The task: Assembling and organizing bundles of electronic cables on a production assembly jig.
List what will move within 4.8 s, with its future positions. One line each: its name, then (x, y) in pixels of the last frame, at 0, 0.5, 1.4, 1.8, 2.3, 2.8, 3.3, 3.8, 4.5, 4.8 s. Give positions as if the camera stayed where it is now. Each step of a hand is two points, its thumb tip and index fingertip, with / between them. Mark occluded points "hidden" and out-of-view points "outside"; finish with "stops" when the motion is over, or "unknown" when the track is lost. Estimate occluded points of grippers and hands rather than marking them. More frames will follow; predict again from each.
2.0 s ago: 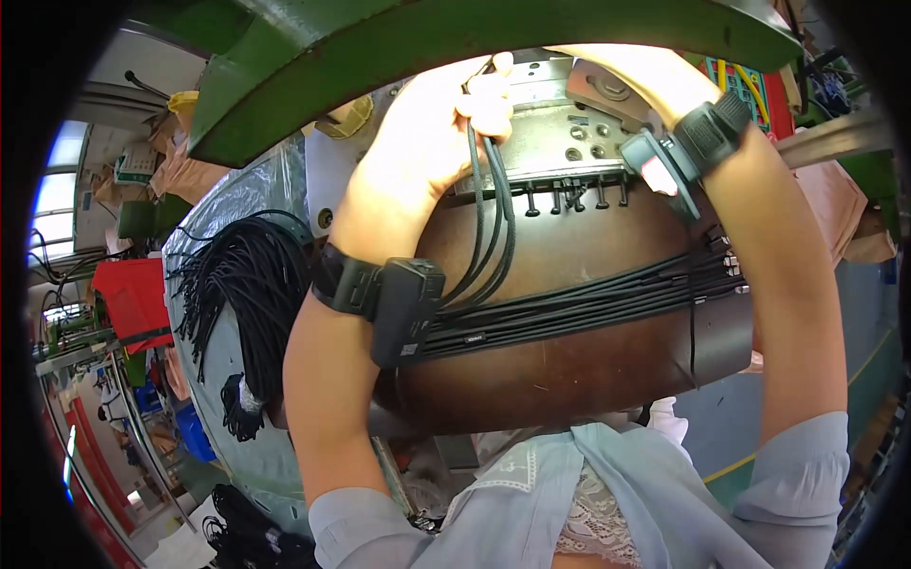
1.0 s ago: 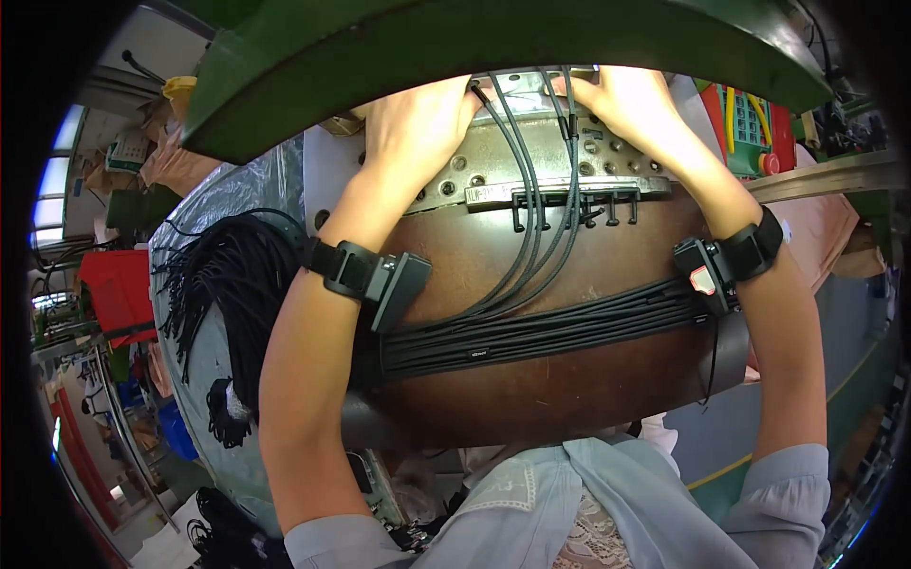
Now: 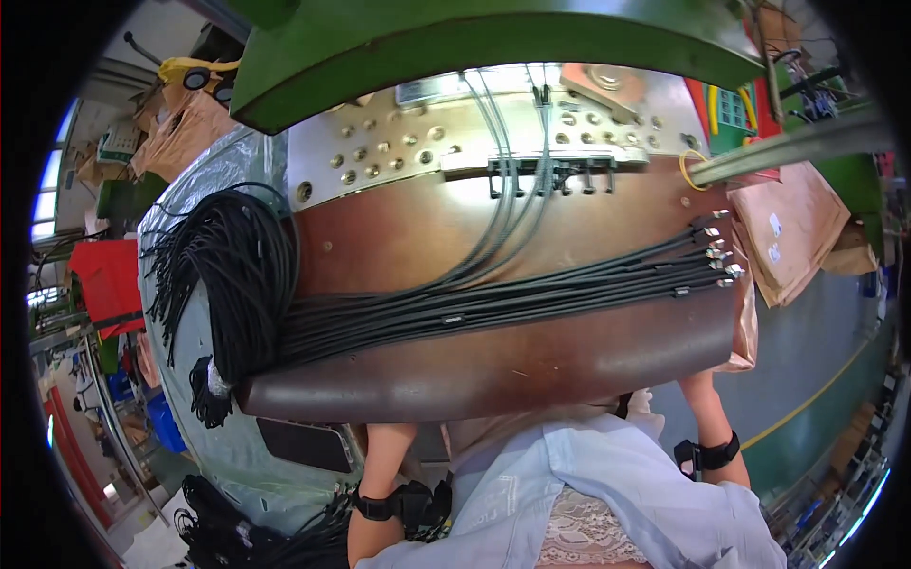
slotted metal jig bar: (544, 161) (544, 161) (544, 161) (544, 161) (544, 161) (572, 241) (542, 286) (543, 284) (563, 295) (555, 285)
set of four black cables: hidden hidden hidden (629, 274) (564, 338) (534, 346) (517, 381) (530, 379) (546, 390) (546, 382)
left hand: (413, 400)/(409, 393) (572, 452)/(592, 386) (511, 289)/(502, 263) (693, 264)/(668, 260) (585, 317)/(599, 322) (536, 332)/(562, 332) (483, 332)/(531, 335) (500, 342)/(552, 346) (526, 358)/(571, 374) (529, 373)/(577, 392)
right hand: (668, 348)/(674, 333) (658, 346)/(640, 314) (680, 353)/(681, 333) (687, 335)/(688, 313) (583, 306)/(545, 311) (601, 238)/(589, 213) (560, 283)/(548, 279) (565, 286)/(559, 285) (596, 270)/(591, 275) (587, 285)/(585, 278)

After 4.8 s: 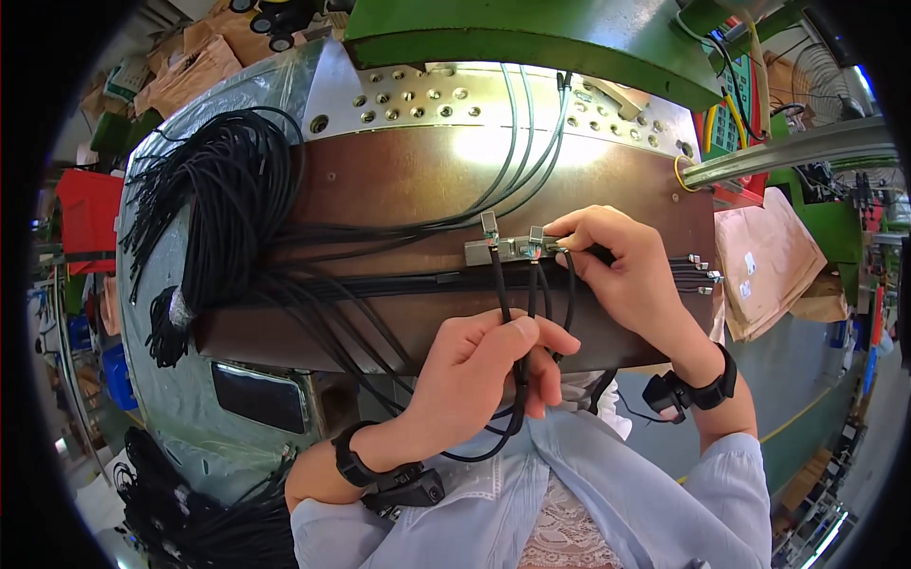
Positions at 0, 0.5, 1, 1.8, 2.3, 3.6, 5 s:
slotted metal jig bar: (548, 248) (557, 236) (566, 243) (572, 246) (570, 236) (540, 264) hidden
set of four black cables: (520, 178) (520, 178) (520, 178) (520, 178) (520, 178) (449, 322) hidden
set of four black cables: (531, 341) (559, 337) (561, 342) (570, 350) (568, 344) (543, 357) (514, 165)
left hand: (522, 318)/(564, 351) (556, 314)/(586, 348) (587, 292)/(590, 342) (505, 269)/(514, 255) (512, 168)/(508, 144) (468, 315)/(496, 350) (492, 39)/(512, 11)
right hand: (576, 256)/(576, 247) (582, 255)/(586, 253) (603, 261)/(599, 246) (616, 260)/(627, 254) (641, 238)/(632, 212) (581, 283)/(569, 251) (557, 63)/(553, 34)

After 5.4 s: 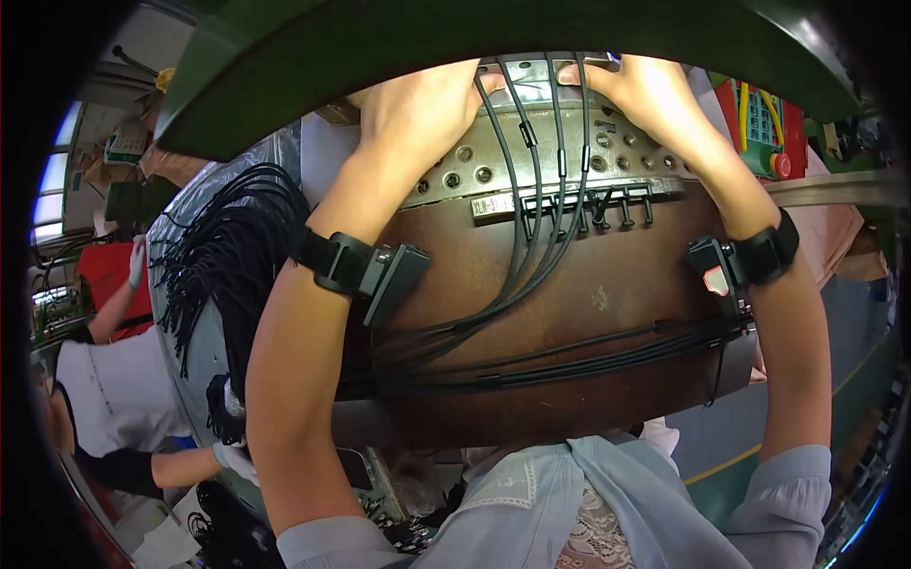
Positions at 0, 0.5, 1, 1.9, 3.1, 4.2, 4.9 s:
slotted metal jig bar: (576, 198) (576, 198) (576, 198) (576, 198) (607, 228) (532, 355) (547, 344)
set of four black cables: hidden hidden hidden hidden (582, 378) (570, 395) (574, 407)
left hand: (490, 75)/(482, 46) (437, 430)/(435, 418) (421, 409)/(418, 400) (478, 369)/(486, 349) (590, 386)/(614, 383) (562, 395)/(601, 399) (555, 407)/(605, 412)
right hand: (587, 77)/(590, 41) (698, 374)/(708, 351) (679, 360)/(683, 347) (627, 243)/(621, 206) (638, 257)/(642, 214) (579, 341)/(556, 333) (603, 347)/(580, 331)

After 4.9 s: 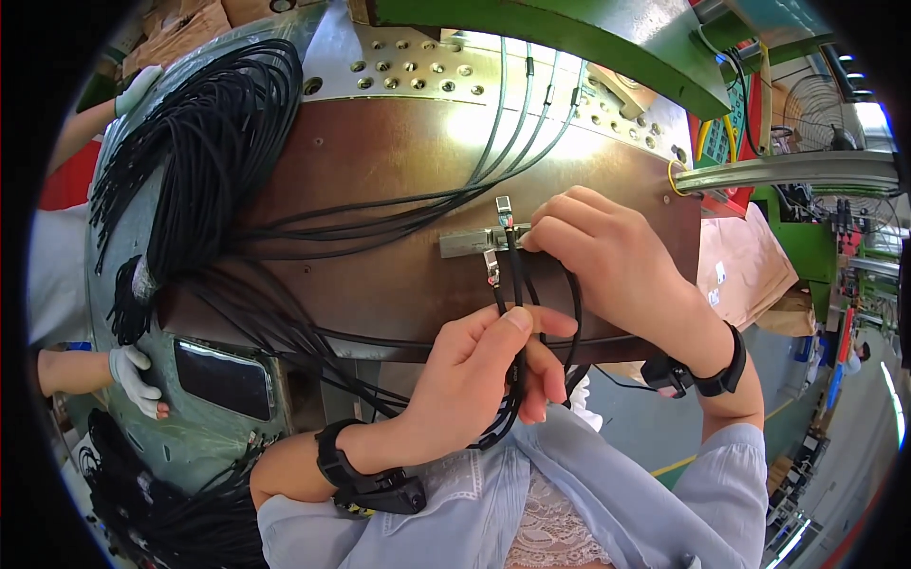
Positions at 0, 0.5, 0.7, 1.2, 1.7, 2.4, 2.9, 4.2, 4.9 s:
slotted metal jig bar: (512, 239) (540, 235) (533, 231) (548, 228) (546, 226) (555, 235) (555, 235) (553, 8) hidden
set of four black cables: (498, 168) (498, 168) (498, 168) (498, 168) (498, 168) (504, 150) (523, 128) hidden hidden
set of four black cables: (520, 334) (547, 329) (547, 333) (551, 332) (553, 328) (538, 340) (538, 340) (517, 167) (499, 157)
left hand: (515, 304)/(562, 328) (554, 297)/(581, 307) (566, 288)/(582, 319) (615, 298)/(620, 344) (497, 245)/(501, 229) (519, 30)/(534, 40) (562, 59)/(575, 99) (546, 96)/(580, 140) (510, 22)/outside
right hand: (560, 268)/(542, 243) (579, 234)/(581, 224) (586, 234)/(592, 226) (614, 245)/(614, 237) (590, 246)/(598, 236) (583, 154)/(569, 148) (656, 37)/(634, 44) (569, 13)/(561, 13) (566, 40)/(564, 8)

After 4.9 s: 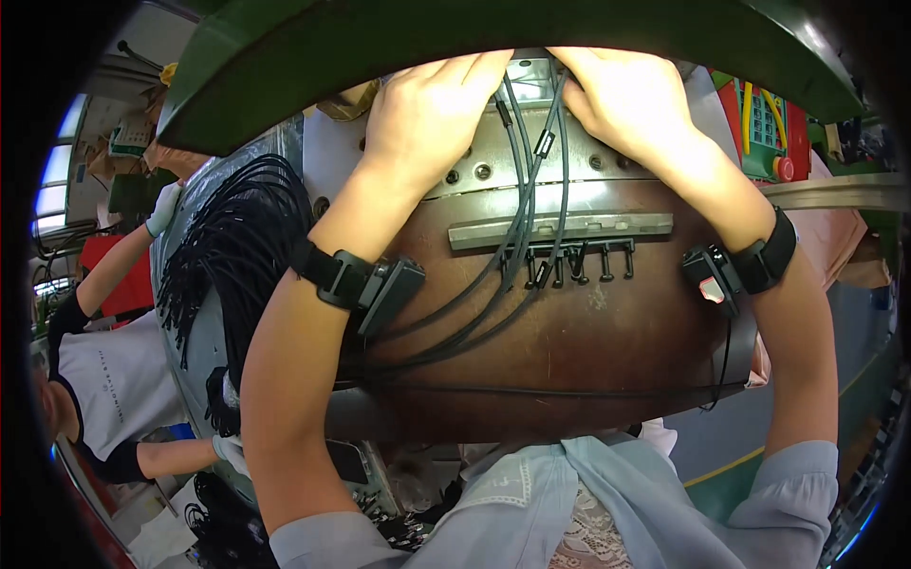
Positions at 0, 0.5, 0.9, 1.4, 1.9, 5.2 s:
left hand: (488, 76)/(502, 39) (479, 73)/(471, 50) (423, 146)/(381, 79) (395, 415)/(389, 402) (413, 376)/(404, 363) unknown
right hand: (561, 70)/(543, 32) (568, 67)/(583, 40) (675, 156)/(660, 114) (662, 360)/(663, 347) (658, 331)/(654, 294) unknown

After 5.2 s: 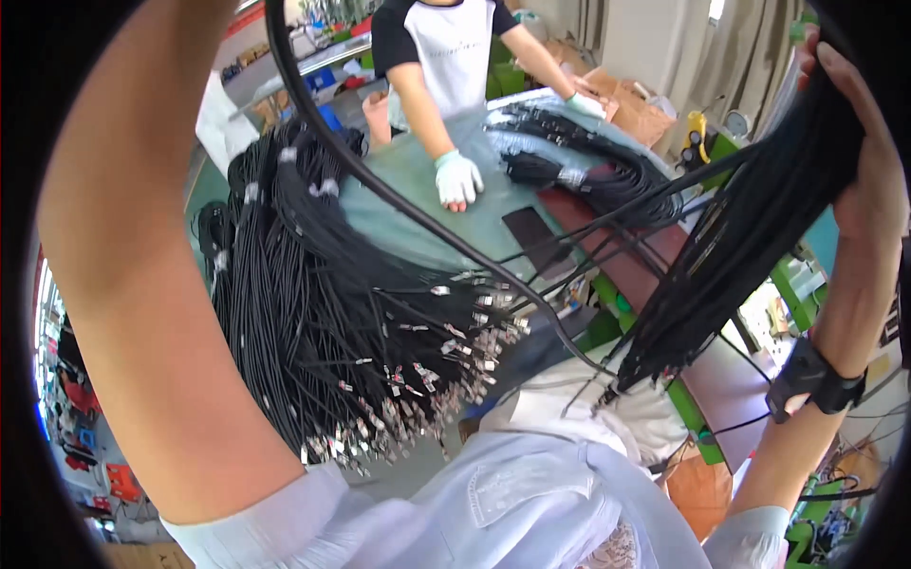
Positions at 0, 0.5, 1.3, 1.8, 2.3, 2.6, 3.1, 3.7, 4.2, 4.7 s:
slotted metal jig bar: (739, 312) (739, 312) (739, 312) (739, 312) (739, 312) (739, 312) (745, 316) (745, 343) (731, 320) (720, 317)
set of four black cables: hidden hidden hidden hidden hidden hidden hidden (746, 402) (706, 351) (696, 339)
thick tied bundle of black cables: (754, 228) (672, 269) (687, 328) (696, 283) (692, 325) (702, 329) (721, 339) stops

